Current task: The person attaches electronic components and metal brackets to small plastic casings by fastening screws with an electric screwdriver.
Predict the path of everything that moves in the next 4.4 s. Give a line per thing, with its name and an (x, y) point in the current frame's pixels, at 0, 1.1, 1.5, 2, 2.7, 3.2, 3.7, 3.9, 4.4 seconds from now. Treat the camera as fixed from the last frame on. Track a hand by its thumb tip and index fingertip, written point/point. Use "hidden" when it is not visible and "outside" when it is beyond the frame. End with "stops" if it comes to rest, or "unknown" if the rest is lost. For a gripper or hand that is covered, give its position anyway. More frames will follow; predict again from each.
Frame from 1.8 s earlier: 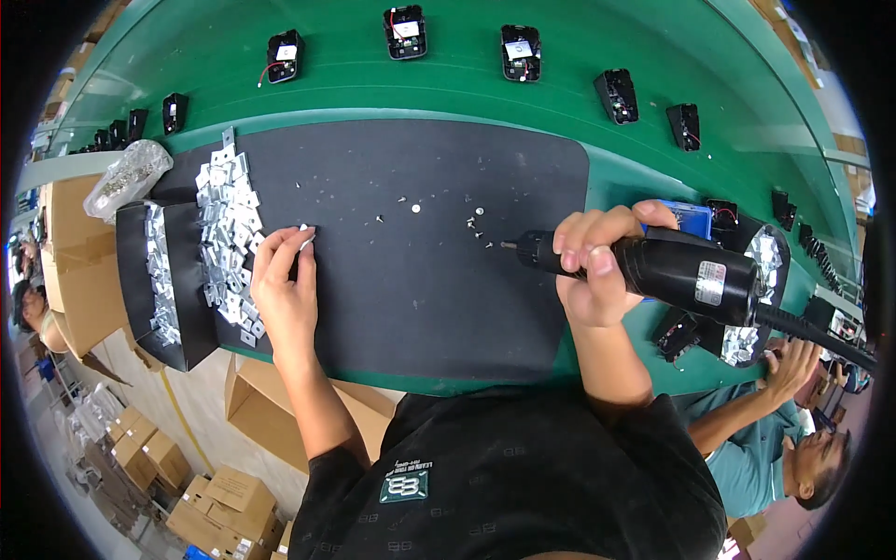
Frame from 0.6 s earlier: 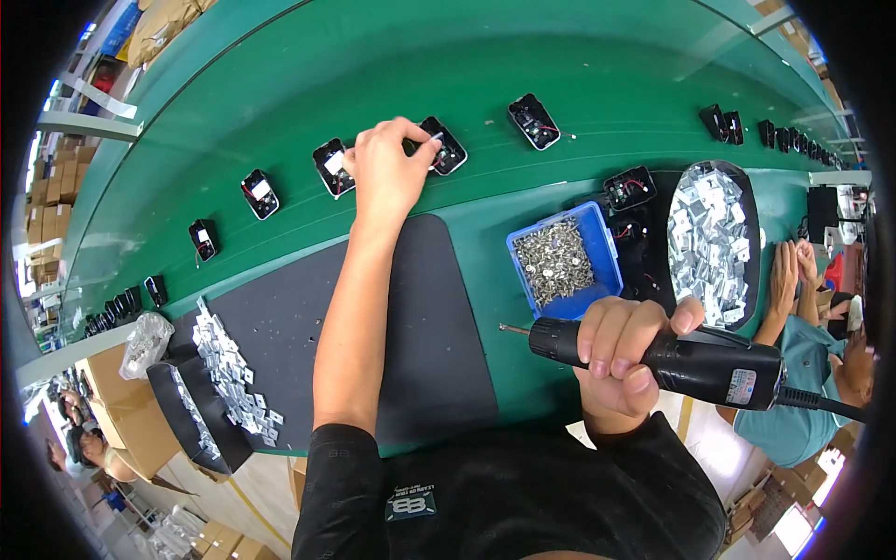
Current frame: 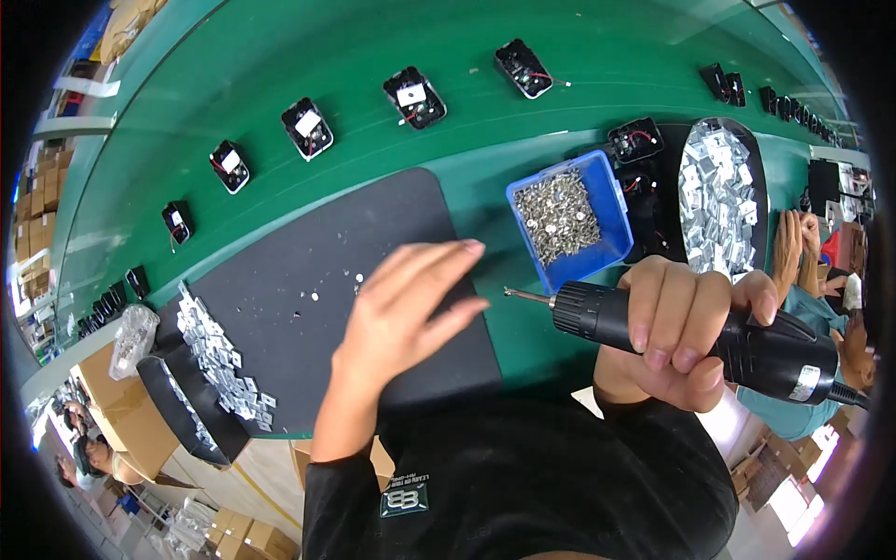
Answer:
black electric screwdriver: (707, 336) (665, 333) (660, 325) (689, 314) (720, 352) (700, 363) (713, 363) (665, 335) (504, 311)
black plastic casing with wires: (414, 98) (414, 98) (414, 98) (414, 98) (496, 252) (498, 268) (509, 279) (481, 263) (311, 132)
small square metal bracket: (412, 95) (412, 95) (412, 95) (412, 95) (490, 237) (493, 254) (501, 263) (433, 211) (312, 127)
left hand: (480, 295)/(476, 245) (489, 303)/(489, 285) (494, 302)/(497, 260) (423, 217)/(361, 134) (489, 274)/(487, 186) (501, 291)/(493, 200) (502, 300)/(510, 224) (478, 273)/(490, 196) (341, 170)/(306, 112)
right hand: (714, 376)/(779, 289) (659, 378)/(726, 280) (655, 381)/(715, 265) (683, 357)/(741, 234) (711, 410)/(801, 330) (660, 409)/(770, 336) (653, 398)/(723, 348) (655, 367)/(747, 307) (443, 313)/(491, 220)

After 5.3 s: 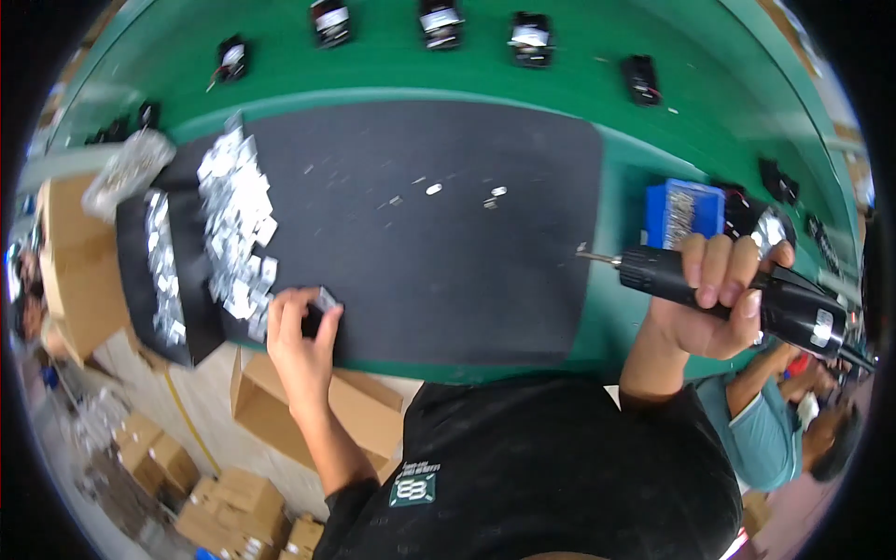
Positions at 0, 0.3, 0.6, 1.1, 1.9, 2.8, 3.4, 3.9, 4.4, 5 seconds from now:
black electric screwdriver: (735, 294) (769, 320) (780, 331) (786, 345) (791, 343) (780, 336) (785, 334) (778, 308) (812, 232) (713, 30)
black plastic casing with wires: (641, 80) (641, 80) (641, 80) (641, 80) (641, 80) (641, 80) (641, 80) (641, 80) (641, 80) (595, 59)
small square metal bracket: (325, 298) (329, 300) (506, 130) (573, 62) (568, 54) (568, 54) (568, 54) (568, 54) (568, 54) (574, 62)
left hand: (328, 309)/(310, 302) (341, 298)/(333, 291) (548, 133)/(545, 122) (607, 64)/(601, 52) (643, 289)/(666, 260) (625, 281)/(640, 262) (628, 276)/(643, 263) (617, 276)/(660, 252) (585, 141)/(580, 43) (596, 87)/(580, 29)
right hand: (749, 307)/(781, 250) (772, 341)/(808, 285) (778, 351)/(803, 312) (767, 351)/(799, 326) (800, 368)/(831, 326) (790, 365)/(826, 319) (782, 364)/(819, 325) (778, 337)/(817, 281) (826, 220)/(845, 172) (670, 2)/outside

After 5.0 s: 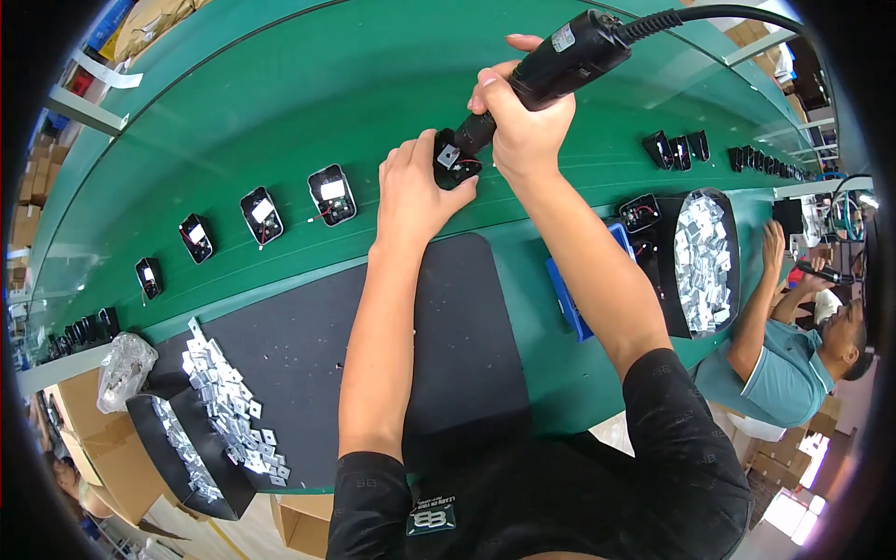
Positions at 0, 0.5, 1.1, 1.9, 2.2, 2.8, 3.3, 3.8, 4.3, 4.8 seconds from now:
black electric screwdriver: (539, 77) (516, 76) (576, 57) (652, 356) (656, 366) (662, 384) (670, 393) (766, 399) (761, 388) (737, 371)
black plastic casing with wires: (454, 160) (454, 160) (433, 165) (366, 195) stops
black plastic casing with wires: hidden hidden hidden hidden hidden hidden hidden (631, 334) (634, 338) (442, 299)
small square metal bracket: (448, 157) (448, 158) (428, 161) (364, 190) stops
small silver screw: hidden hidden hidden (408, 337) (431, 365) (493, 388) (524, 390) (683, 365) (673, 355) hidden
left hand: (466, 184)/(432, 134) (465, 184)/(434, 137) (447, 188)/(421, 140) (408, 348)/(397, 340) (429, 374)/(425, 368) (487, 394)/(485, 384) (501, 388)/(507, 374) (605, 383)/(622, 361) (612, 348)/(612, 342) (475, 327)/(440, 309)
right hand: (484, 78)/(508, 42) (458, 88)/(479, 59) (531, 39)/(534, 42) (627, 376)/(648, 305) (642, 390)/(664, 315) (680, 409)/(720, 314) (665, 430)/(710, 372) (775, 414)/(801, 377) (767, 404)/(795, 365) (758, 382)/(778, 341)

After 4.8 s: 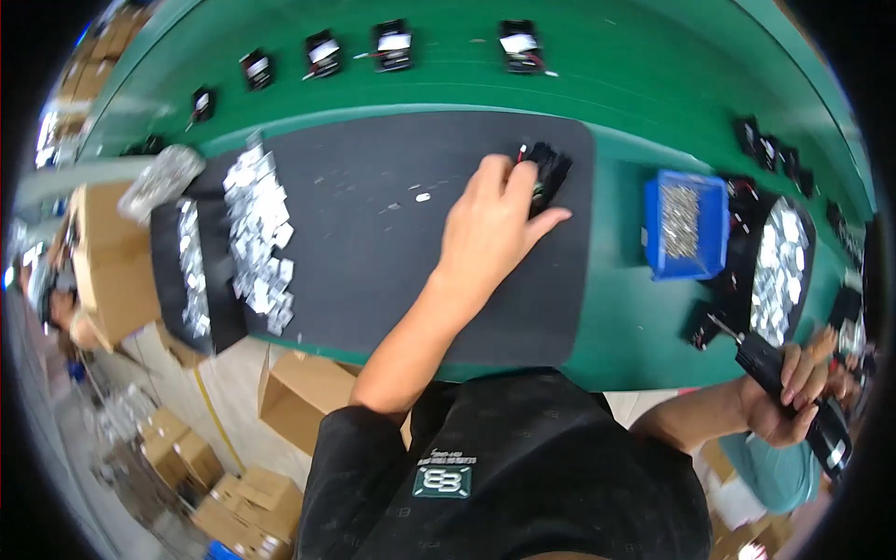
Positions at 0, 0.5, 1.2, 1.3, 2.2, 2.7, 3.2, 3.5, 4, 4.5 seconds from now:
black electric screwdriver: (794, 399) (794, 359) (791, 356) (793, 355) (724, 202) (710, 185) stops
black plastic casing with wires: (543, 175) (540, 167) (540, 167) (540, 167) (546, 173) (553, 172) (559, 169) (559, 167) (559, 167) (569, 164)
small square metal bracket: hidden hidden (516, 199) (557, 175) (550, 152) (555, 153) (557, 152) (558, 151) (556, 151) (567, 151)
small silver screw: hidden hidden (675, 287) (673, 289) (572, 141) (566, 140) (561, 139) hidden hidden hidden
left hand: (564, 225)/(536, 186) (324, 248)/(304, 241) (486, 217)/(490, 198) (526, 200)/(531, 180) (539, 213)/(545, 130) (551, 216)/(556, 134) (555, 217)/(557, 135) (554, 209)/(559, 136) (555, 215)/(559, 137) (569, 207)/(571, 139)
right hand: (808, 421)/(836, 387) (812, 381)/(837, 350) (798, 380)/(836, 325) (792, 378)/(834, 323) (681, 165)/(739, 136) (650, 147)/(709, 123) (667, 153)/(724, 123) (667, 156)/(721, 118) (671, 163)/(727, 118) (651, 155)/(707, 151)

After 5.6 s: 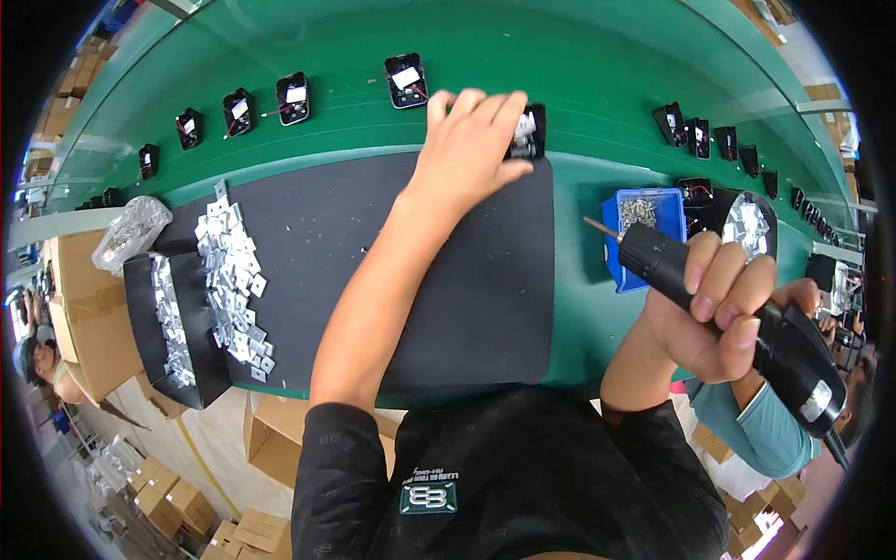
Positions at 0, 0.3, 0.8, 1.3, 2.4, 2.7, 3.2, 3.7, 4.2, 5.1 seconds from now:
black electric screwdriver: (738, 315) (699, 310) (679, 311) (711, 359) (720, 361) (721, 358) (747, 356) (771, 444) (759, 405) (732, 343)
black plastic casing with wires: (525, 132) (496, 112) stops
black plastic casing with wires: hidden hidden hidden hidden hidden hidden hidden (686, 320) (536, 290) (471, 258)
small square metal bracket: (524, 126) (493, 106) stops
small silver screw: hidden hidden hidden (512, 314) (558, 322) (557, 323) (645, 317) (726, 372) (682, 338) (634, 319)
left hand: (519, 167)/(519, 100) (500, 161)/(490, 104) (446, 250)/(437, 235) (512, 314)/(505, 303) (529, 327)/(523, 317) (526, 328)/(518, 319) (574, 334)/(572, 296) (662, 339)/(674, 330) (525, 332)/(548, 302) (277, 366)/(263, 360)
right hand: (742, 329)/(818, 280) (677, 309)/(737, 257) (633, 315)/(692, 259) (693, 409)/(765, 348) (712, 411)/(772, 352) (713, 410)/(772, 346) (749, 403)/(800, 349) (770, 448)/(809, 429) (761, 426)/(794, 403) (743, 371)/(781, 317)

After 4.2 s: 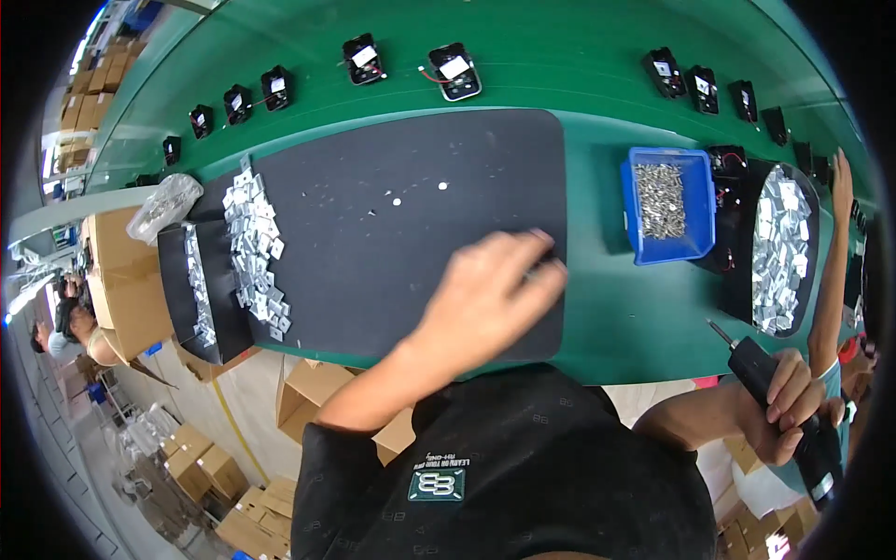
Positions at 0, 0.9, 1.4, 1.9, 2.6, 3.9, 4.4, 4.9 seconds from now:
black electric screwdriver: (791, 413) (762, 326) (755, 337) (734, 336) (603, 224) (552, 221) (548, 212) (539, 220)
black plastic casing with wires: (539, 256) (470, 222) (470, 222) (470, 222) (470, 222) (476, 234) stops
small square metal bracket: hidden (281, 326) (319, 327) (469, 240) (466, 209) (475, 222) (480, 221) (481, 214)
small silver screw: (708, 322) (648, 292) (601, 272) (559, 276) (437, 201) (416, 207) hidden hidden
left hand: (532, 304)/(554, 271) (292, 334)/(278, 327) (328, 329)/(317, 326) (463, 250)/(452, 239) (455, 252)/(441, 177) (486, 270)/(469, 190) (489, 270)/(476, 193) (492, 262)/(475, 190)
right hand: (790, 441)/(830, 416) (773, 363)/(822, 294) (761, 370)/(822, 288) (712, 369)/(801, 278) (562, 225)/(653, 127) (509, 239)/(584, 146) (502, 232)/(567, 151) (477, 239)/(528, 187)

